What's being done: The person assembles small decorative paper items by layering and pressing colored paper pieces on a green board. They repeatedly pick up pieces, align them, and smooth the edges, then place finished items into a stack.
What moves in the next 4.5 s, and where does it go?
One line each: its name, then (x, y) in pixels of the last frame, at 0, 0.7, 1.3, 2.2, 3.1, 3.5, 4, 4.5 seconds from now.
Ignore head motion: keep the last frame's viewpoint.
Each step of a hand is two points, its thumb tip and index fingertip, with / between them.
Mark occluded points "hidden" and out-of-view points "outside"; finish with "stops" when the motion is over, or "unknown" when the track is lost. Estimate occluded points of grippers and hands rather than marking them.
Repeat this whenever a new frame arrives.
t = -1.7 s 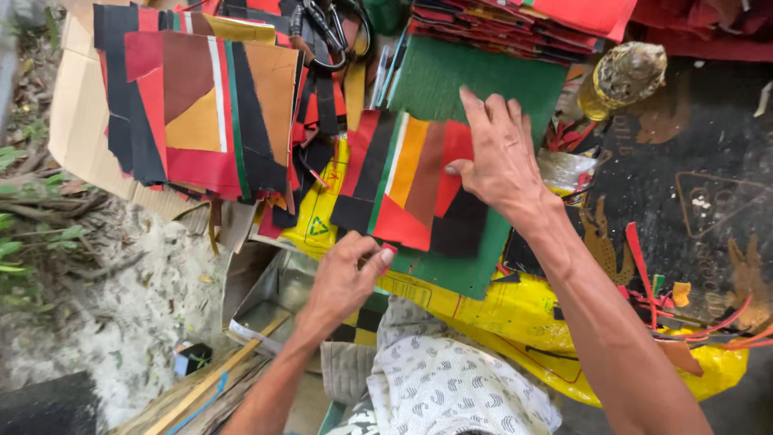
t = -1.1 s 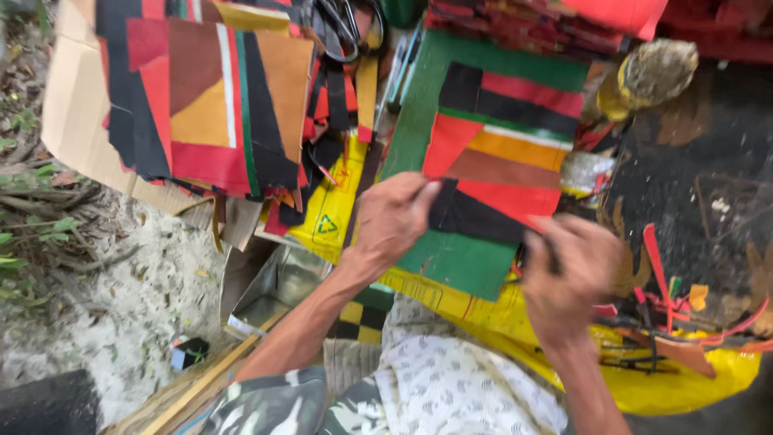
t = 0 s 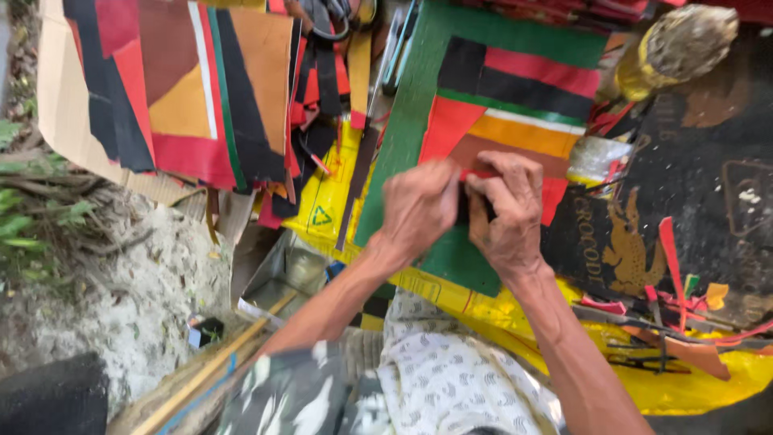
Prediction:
striped multicolored patchwork sheet: (505, 139) (503, 138) (506, 138) (506, 139) (504, 182) (501, 185) (495, 190) (492, 189)
left hand: (451, 188)/(442, 196) (452, 190)/(441, 198) (450, 147)/(443, 158) (436, 145)/(425, 152) (451, 175)/(438, 185) (461, 143)/(446, 152) (460, 160)/(452, 162) (456, 156)/(441, 164)
right hand: (472, 188)/(473, 182) (474, 191)/(475, 185) (491, 189)/(489, 171) (556, 184)/(586, 156) (477, 183)/(479, 173) (480, 179)/(484, 171) (481, 178)/(493, 162) (482, 176)/(491, 164)

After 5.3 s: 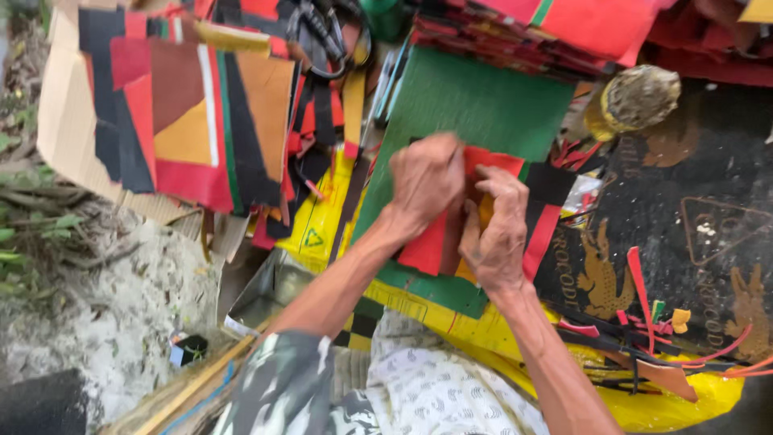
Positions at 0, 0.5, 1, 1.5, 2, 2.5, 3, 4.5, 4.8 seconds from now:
striped multicolored patchwork sheet: (481, 215) (478, 211) (478, 214) (482, 213) (438, 177) stops
small red rubbing piece: hidden hidden (390, 132) (413, 184) hidden hidden hidden hidden hidden
left hand: (453, 164)/(444, 177) (463, 152)/(456, 159) (393, 134)/(382, 156) (412, 190)/(399, 205) (403, 167)/(391, 182) (428, 191)/(418, 204) (432, 187)/(424, 195) (448, 189)/(434, 202) (444, 193)/(435, 206)
right hand: (472, 202)/(479, 183) (472, 205)/(480, 183) (394, 281)/(395, 234) (540, 256)/(565, 230) (510, 219)/(512, 200) (451, 206)/(449, 196) (448, 209)/(445, 198) (463, 205)/(462, 195) (464, 201)/(463, 193)

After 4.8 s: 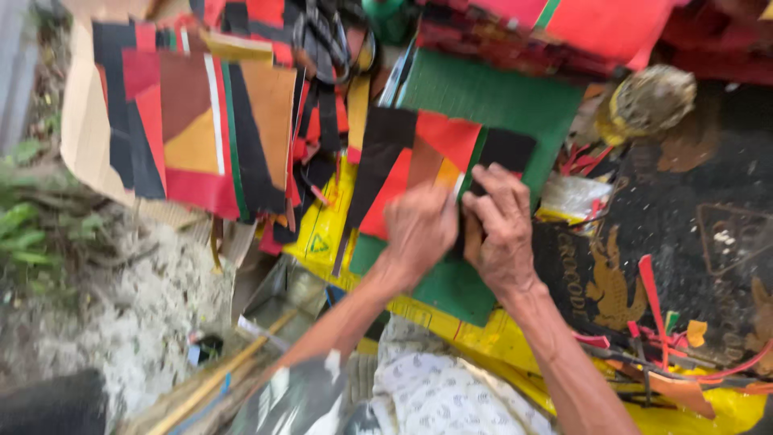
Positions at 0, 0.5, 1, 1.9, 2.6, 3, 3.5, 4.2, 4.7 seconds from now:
striped multicolored patchwork sheet: (442, 186) (440, 186) (439, 186) (438, 187) (442, 186) (445, 193) (468, 239) (461, 243) (459, 243)
left hand: (451, 197)/(442, 211) (451, 212)/(438, 223) (464, 146)/(460, 152) (385, 132)/(381, 149) (451, 157)/(440, 165) (431, 173)/(415, 176) (423, 237)/(412, 237) (444, 179)/(428, 192) (442, 175)/(427, 189)
right hand: (471, 205)/(470, 197) (469, 204)/(469, 200) (483, 204)/(491, 188) (492, 164)/(493, 137) (478, 184)/(479, 161) (539, 194)/(558, 154) (504, 190)/(495, 162) (458, 202)/(461, 193) (456, 204)/(458, 195)

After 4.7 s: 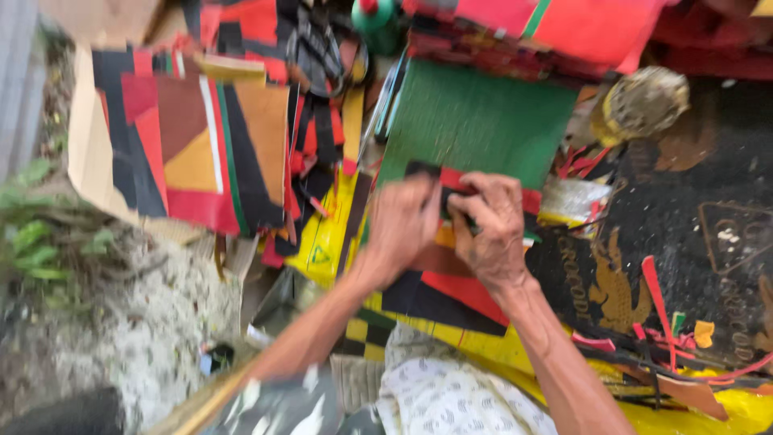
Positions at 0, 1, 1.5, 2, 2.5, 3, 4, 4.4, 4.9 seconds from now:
striped multicolored patchwork sheet: (460, 248) (464, 247) (485, 232) (491, 200) (482, 202) (488, 207) stops
small red rubbing piece: hidden hidden hidden hidden (420, 258) (415, 199) (411, 226) (410, 236) hidden
left hand: (440, 181)/(426, 195) (435, 173)/(426, 169) (413, 203)/(404, 204) (438, 209)/(428, 217) (419, 247)/(411, 251) (415, 215)/(406, 224) (418, 215)/(406, 222) (419, 220)/(402, 230) (428, 192)/(417, 199)
right hand: (455, 209)/(456, 200) (526, 257)/(558, 222) (551, 233)/(551, 195) (458, 225)/(461, 219) (458, 224)/(458, 216) (441, 213)/(440, 208) stops

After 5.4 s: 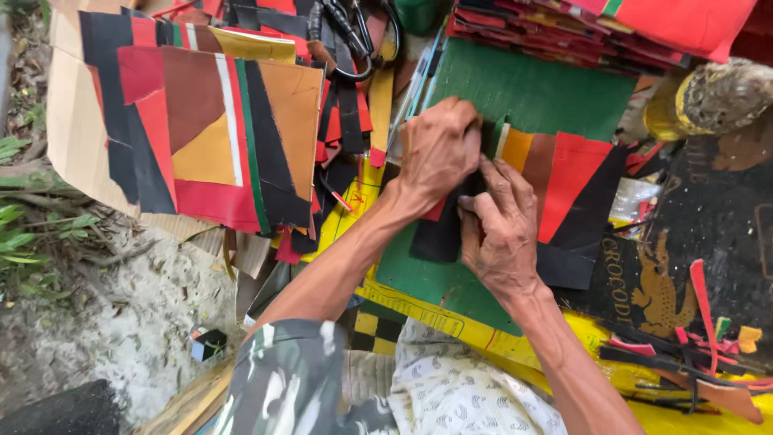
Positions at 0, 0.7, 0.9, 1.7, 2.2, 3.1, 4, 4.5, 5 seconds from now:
small red rubbing piece: hidden hidden hidden (446, 176) (421, 188) (376, 209) (427, 214) hidden hidden
left hand: (464, 141)/(457, 147) (461, 144)/(458, 146) (463, 149)/(452, 156) (457, 160)/(446, 167) (465, 133)/(460, 137) (374, 216)/(363, 235) (437, 208)/(425, 212) (444, 218)/(446, 218) (437, 225)/(437, 224)
right hand: (467, 208)/(469, 204) (467, 202)/(474, 188) (468, 198)/(477, 188) (467, 197)/(475, 190) (469, 199)/(475, 190) (440, 247)/(447, 201) (478, 210)/(475, 203) stops

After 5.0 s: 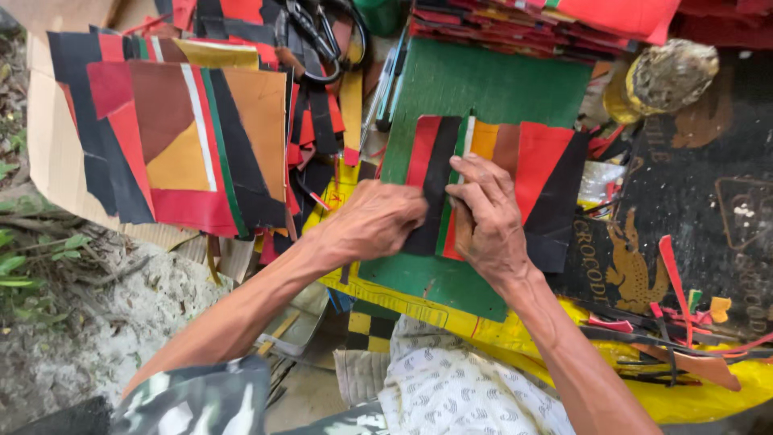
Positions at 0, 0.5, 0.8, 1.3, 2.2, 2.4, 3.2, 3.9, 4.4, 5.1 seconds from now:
striped multicolored patchwork sheet: (490, 192) (491, 193) (492, 193) (489, 195) (490, 196) (488, 192) (481, 195) (483, 193) (455, 234) (458, 237)
small red rubbing piece: hidden hidden hidden hidden hidden hidden hidden (385, 212) (425, 227) (425, 228)
left hand: (419, 221)/(418, 221) (431, 167)/(417, 180) (426, 177)/(416, 183) (439, 128)/(434, 134) (453, 141)/(447, 149) (451, 134)/(444, 139) (484, 144)/(479, 149) (387, 233)/(381, 241) (425, 232)/(414, 242) (431, 219)/(424, 228)
right hand: (457, 198)/(454, 191) (446, 210)/(446, 184) (446, 208)/(446, 184) (446, 209)/(445, 185) (476, 195)/(486, 163) (491, 183)/(492, 150) (503, 182)/(504, 171) (511, 182)/(526, 138) (452, 231)/(452, 215) (451, 234)/(449, 221)

